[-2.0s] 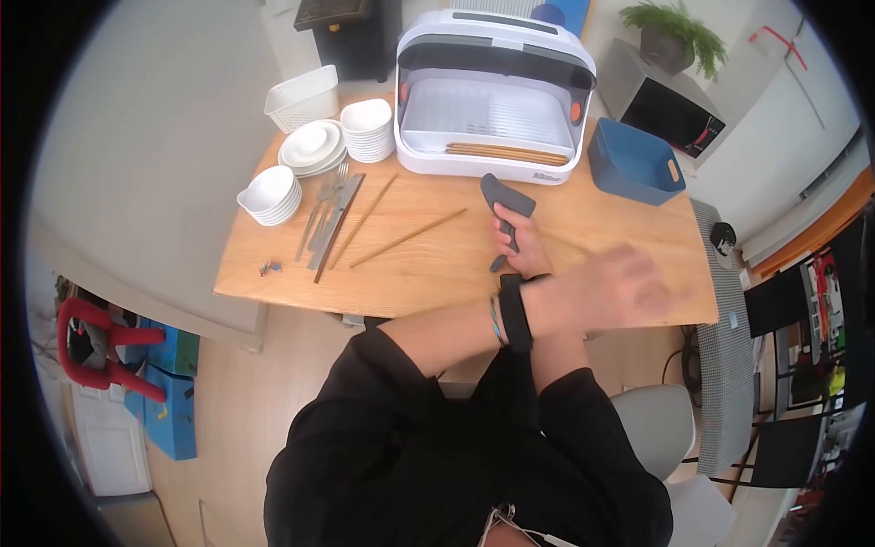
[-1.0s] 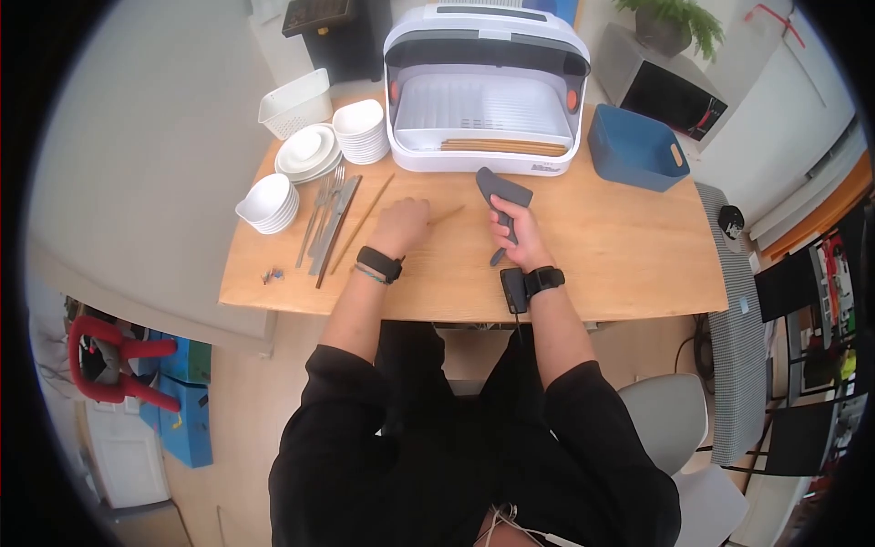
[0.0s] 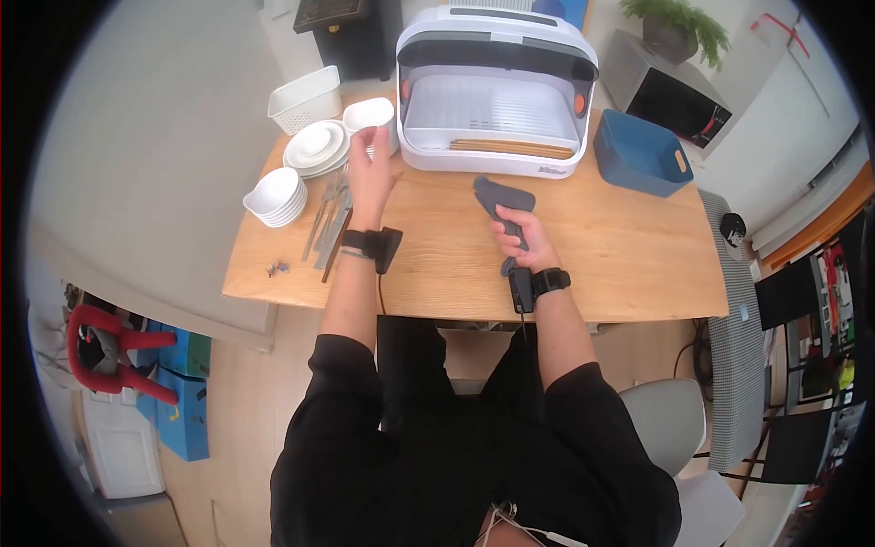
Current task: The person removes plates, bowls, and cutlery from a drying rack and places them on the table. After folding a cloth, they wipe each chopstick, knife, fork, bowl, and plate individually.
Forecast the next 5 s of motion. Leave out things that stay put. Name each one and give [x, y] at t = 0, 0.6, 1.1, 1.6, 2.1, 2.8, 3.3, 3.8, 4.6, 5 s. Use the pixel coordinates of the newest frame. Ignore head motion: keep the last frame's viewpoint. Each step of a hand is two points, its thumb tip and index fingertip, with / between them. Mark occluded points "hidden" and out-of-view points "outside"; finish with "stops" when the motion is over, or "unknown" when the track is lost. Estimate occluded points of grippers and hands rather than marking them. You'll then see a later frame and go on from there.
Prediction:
gray cloth: [505, 202] [492, 207] [497, 210] [487, 207] [488, 206] [501, 202] [496, 203] [496, 205] [483, 209] [483, 209]
light wooden chopstick: [494, 210] [565, 230] [522, 126] [513, 145] hidden hidden hidden hidden hidden hidden
light wooden chopstick: [387, 191] [387, 191] [387, 191] [387, 191] [386, 219] [406, 211] [401, 200] [459, 195] [639, 265] [498, 141]
left hand: [397, 135]/[382, 130] [597, 253]/[596, 249] [507, 105]/[483, 60] [469, 141]/[459, 134] [383, 210]/[381, 213] [419, 206]/[417, 204] [413, 194]/[411, 192] [425, 155]/[406, 148] [651, 294]/[657, 286] [461, 116]/[450, 101]
right hand: [502, 204]/[501, 215] [480, 214]/[487, 227] [481, 215]/[484, 222] [480, 213]/[484, 220] [482, 212]/[485, 218] [494, 202]/[496, 213] [493, 206]/[494, 215] [489, 208]/[490, 218] [476, 213]/[482, 225] [474, 216]/[478, 222]

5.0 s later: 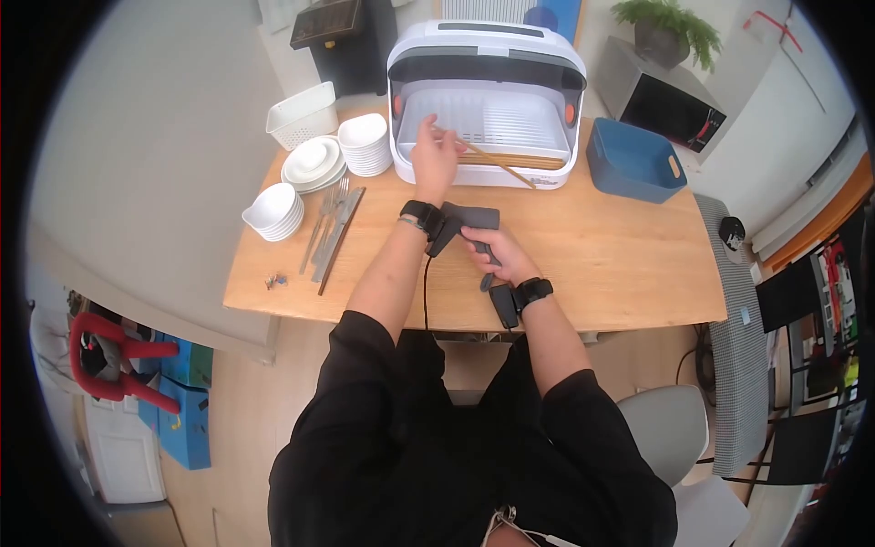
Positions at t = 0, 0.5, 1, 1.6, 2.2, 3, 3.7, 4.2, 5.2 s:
gray cloth: [473, 222] [475, 220] [475, 219] [496, 209] [498, 222] [539, 187] [643, 198] [630, 229] [529, 199]
dark brown chopstick: [338, 246] [338, 246] [338, 246] [422, 215] [524, 214] [533, 181] [542, 145] [515, 153] hidden
steel table knife: [338, 234] [338, 234] [338, 234] [338, 234] [338, 234] [338, 234] [338, 234] [338, 234] [427, 248]
left hand: [450, 131]/[439, 116] [466, 158]/[461, 155] [336, 240]/[332, 244] [370, 247]/[376, 237] [461, 192]/[460, 173] [569, 253]/[581, 235] [440, 173]/[436, 173] [461, 147]/[445, 144] [384, 260]/[371, 265]
right hand: [465, 229]/[469, 234] [467, 226]/[470, 234] [467, 224]/[472, 233] [494, 211]/[493, 221] [495, 229]/[494, 235] [539, 205]/[549, 177] [636, 201]/[652, 189] [617, 235]/[615, 238] [532, 186]/[525, 207]

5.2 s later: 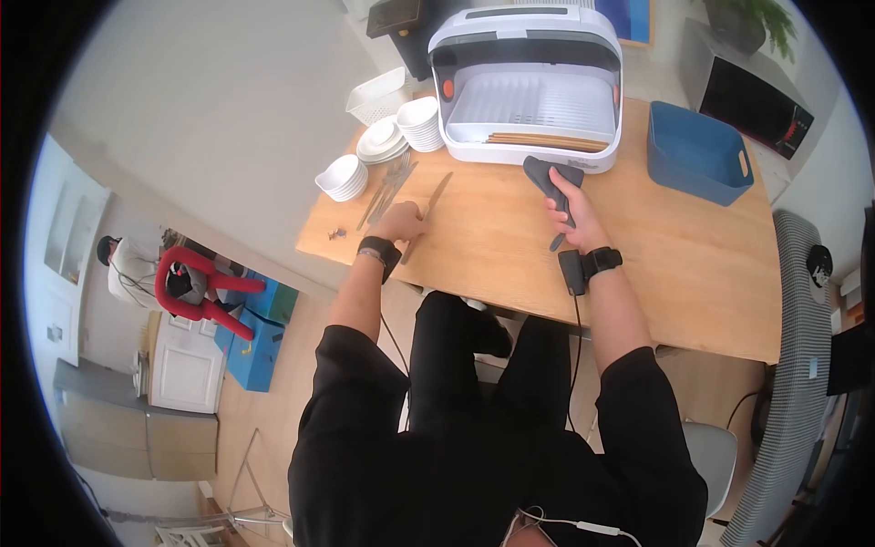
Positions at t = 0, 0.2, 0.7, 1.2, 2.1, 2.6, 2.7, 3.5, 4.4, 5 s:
gray cloth: [552, 181] [555, 179] [547, 174] [536, 163] [521, 151] [523, 153] [525, 149] [548, 146] [560, 146] [558, 147]
steel table knife: [427, 216] [436, 184] [455, 127] [464, 131] [491, 142] [505, 143] [512, 146] [509, 129] [521, 123] [521, 109]
left hand: [424, 227]/[413, 230] [440, 200]/[436, 198] [487, 140]/[491, 140] [500, 143]/[505, 143] [471, 137]/[475, 142] [541, 188]/[548, 164] [550, 190]/[557, 172] [515, 170]/[523, 154] [521, 141]/[524, 130] [507, 145]/[503, 139]
right hand: [553, 167]/[550, 189] [559, 167]/[551, 187] [554, 163]/[541, 181] [533, 161]/[530, 175] [515, 151]/[517, 166] [513, 164]/[518, 152] [512, 159]/[519, 142] [538, 156]/[550, 154] [549, 143]/[553, 159] [547, 145]/[552, 160]

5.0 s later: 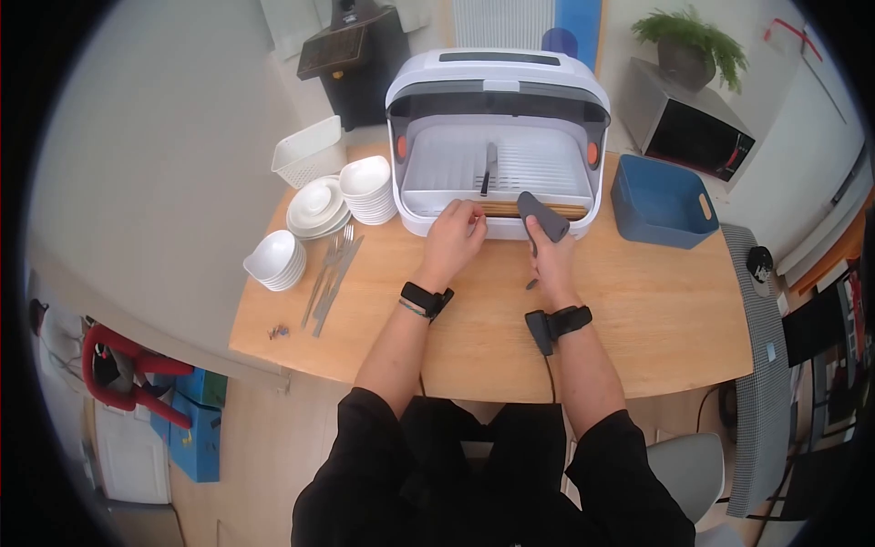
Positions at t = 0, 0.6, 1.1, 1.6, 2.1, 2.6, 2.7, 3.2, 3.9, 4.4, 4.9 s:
gray cloth: [541, 219] [541, 219] [537, 221] [530, 224] [522, 228] [513, 230] [514, 231] [525, 222] [515, 231] [517, 228] [527, 222]
steel table knife: [336, 284] [348, 288] [370, 288] [408, 235] [427, 200] [453, 206] [458, 209] [500, 208] [530, 252] [558, 280] [474, 184]
left hand: [484, 219]/[478, 212] [339, 295]/[334, 295] [370, 302]/[360, 302] [418, 249]/[409, 259] [428, 196]/[432, 204] [459, 211]/[460, 221] [464, 213]/[465, 224] [513, 249]/[508, 242] [556, 310]/[567, 300] [586, 337]/[584, 325] [492, 232]/[495, 207]
right hand: [531, 218]/[533, 233] [533, 215]/[533, 230] [530, 217]/[529, 229] [536, 215]/[525, 234] [529, 218]/[517, 238] [510, 229]/[503, 246] [509, 231]/[501, 247] [507, 231]/[509, 234] [503, 238]/[511, 206] [508, 235]/[515, 209] [518, 227]/[529, 208]

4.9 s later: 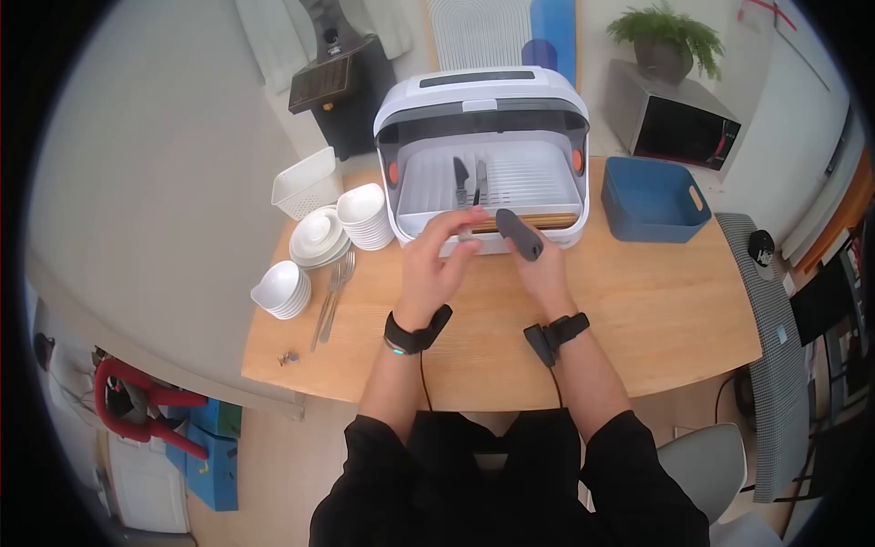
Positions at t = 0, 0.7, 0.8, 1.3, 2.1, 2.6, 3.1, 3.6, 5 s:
gray cloth: [518, 234] [517, 234] [516, 235] [516, 235] [516, 235] [513, 236] [522, 233] [499, 251] [506, 250]
steel fork: [338, 295] [338, 295] [338, 295] [338, 295] [338, 295] [368, 310] [420, 264] [481, 242] [481, 253]
left hand: [481, 247]/[481, 223] [466, 233]/[472, 221] [470, 234]/[471, 221] [471, 240]/[464, 237] [382, 253]/[378, 255] [365, 327]/[361, 333] [422, 289]/[425, 291] [470, 272]/[478, 273] [470, 276]/[472, 298]

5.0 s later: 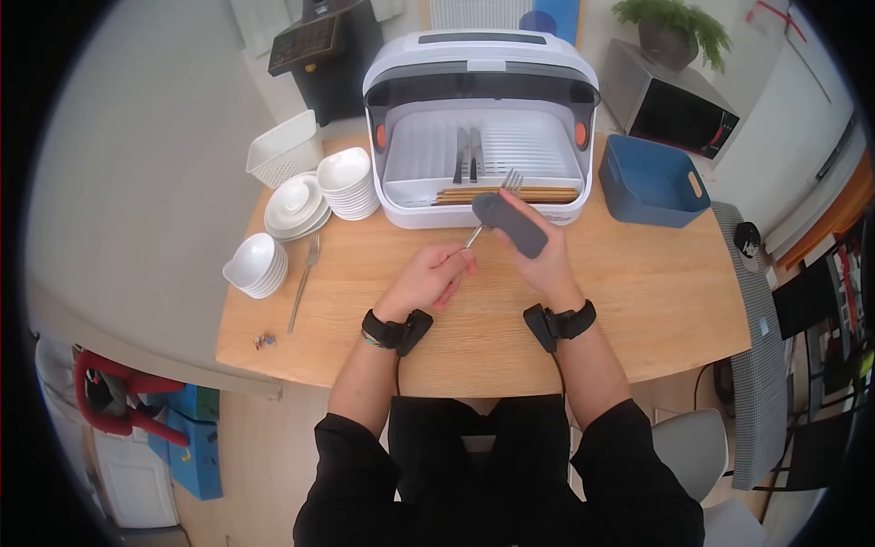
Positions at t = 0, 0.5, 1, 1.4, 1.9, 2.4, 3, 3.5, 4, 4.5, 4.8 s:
gray cloth: [510, 224] [561, 193] [503, 222] [504, 220] [518, 214] [519, 216] [492, 231] [529, 216] [476, 254] [455, 275] [449, 280]
steel fork: [483, 226] [473, 231] [377, 209] [396, 216] [436, 215] [444, 204] [498, 232] [391, 215] [404, 248] [422, 242] [430, 245]
left hand: [469, 251]/[469, 275] [464, 252]/[468, 275] [401, 203]/[420, 196] [414, 211]/[433, 209] [384, 202]/[398, 192] [379, 204]/[383, 208] [439, 222]/[440, 230] [315, 206]/[328, 198] [370, 202]/[386, 189] [404, 209]/[392, 186] [410, 210]/[399, 189]
right hand: [502, 228]/[506, 189] [547, 197]/[548, 204] [498, 222]/[496, 239] [502, 218]/[494, 234] [517, 212]/[512, 228] [514, 217]/[511, 229] [485, 236]/[483, 247] [522, 222]/[515, 229] [474, 266]/[470, 255] [454, 294]/[452, 285] [449, 299]/[451, 290]

